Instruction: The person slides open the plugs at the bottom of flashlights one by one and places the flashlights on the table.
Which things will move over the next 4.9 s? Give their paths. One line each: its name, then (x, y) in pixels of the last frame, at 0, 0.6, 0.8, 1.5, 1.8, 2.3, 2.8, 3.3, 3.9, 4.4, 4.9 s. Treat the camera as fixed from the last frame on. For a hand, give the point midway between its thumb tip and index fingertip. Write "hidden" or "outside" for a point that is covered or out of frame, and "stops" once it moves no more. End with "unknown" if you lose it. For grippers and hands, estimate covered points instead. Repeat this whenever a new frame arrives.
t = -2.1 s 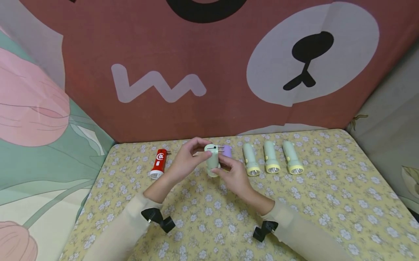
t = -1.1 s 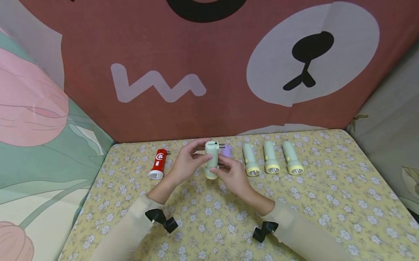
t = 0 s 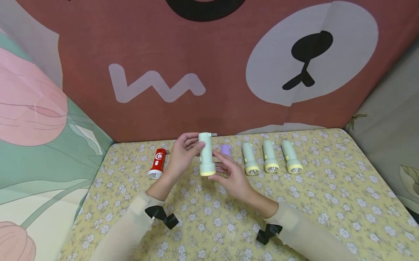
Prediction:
mint green flashlight: (206, 154) (204, 150) (200, 153) (189, 154) (186, 156) (184, 159) (181, 162) stops
left hand: (203, 139) (200, 138) (197, 141) (186, 144) (183, 146) (181, 151) (178, 154) stops
right hand: (212, 164) (209, 160) (205, 162) (193, 163) (190, 164) (188, 168) (184, 168) (182, 168) stops

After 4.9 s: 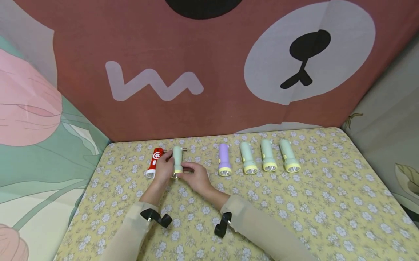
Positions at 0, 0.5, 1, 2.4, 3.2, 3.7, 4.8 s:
left hand: (174, 154) (175, 153) (179, 150) (218, 147) (225, 148) stops
right hand: (179, 170) (182, 169) (186, 175) (226, 165) (227, 162) (225, 162) (225, 159)

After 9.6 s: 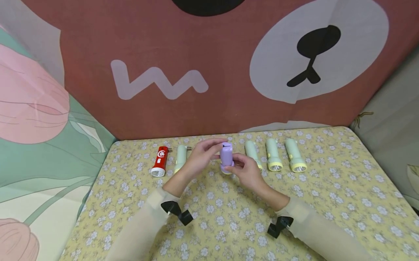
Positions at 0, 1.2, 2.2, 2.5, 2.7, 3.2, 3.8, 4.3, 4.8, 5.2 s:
left hand: (227, 142) (229, 146) (230, 149) (230, 149) (230, 148) (230, 145) (229, 146) (227, 144) (223, 134) (220, 133)

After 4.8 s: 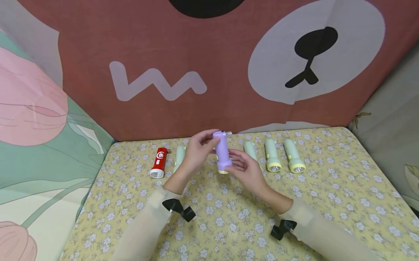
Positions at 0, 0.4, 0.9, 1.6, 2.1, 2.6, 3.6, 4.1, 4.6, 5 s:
purple flashlight: (222, 152) (220, 152) (223, 147) (219, 149) (213, 154) (210, 156) (208, 158) stops
left hand: (221, 135) (219, 134) (219, 134) (214, 139) (209, 144) (206, 146) (204, 148) stops
right hand: (228, 160) (228, 164) (230, 159) (224, 159) (217, 162) (214, 162) (211, 163) stops

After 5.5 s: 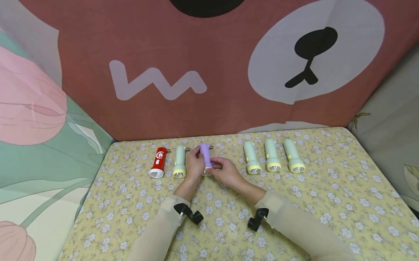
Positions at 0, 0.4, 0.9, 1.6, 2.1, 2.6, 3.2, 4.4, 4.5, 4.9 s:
left hand: (202, 149) (202, 149) (202, 149) (207, 143) (223, 141) (240, 142) (245, 144) (250, 148) stops
right hand: (209, 164) (209, 165) (211, 164) (221, 161) (243, 158) (252, 158) stops

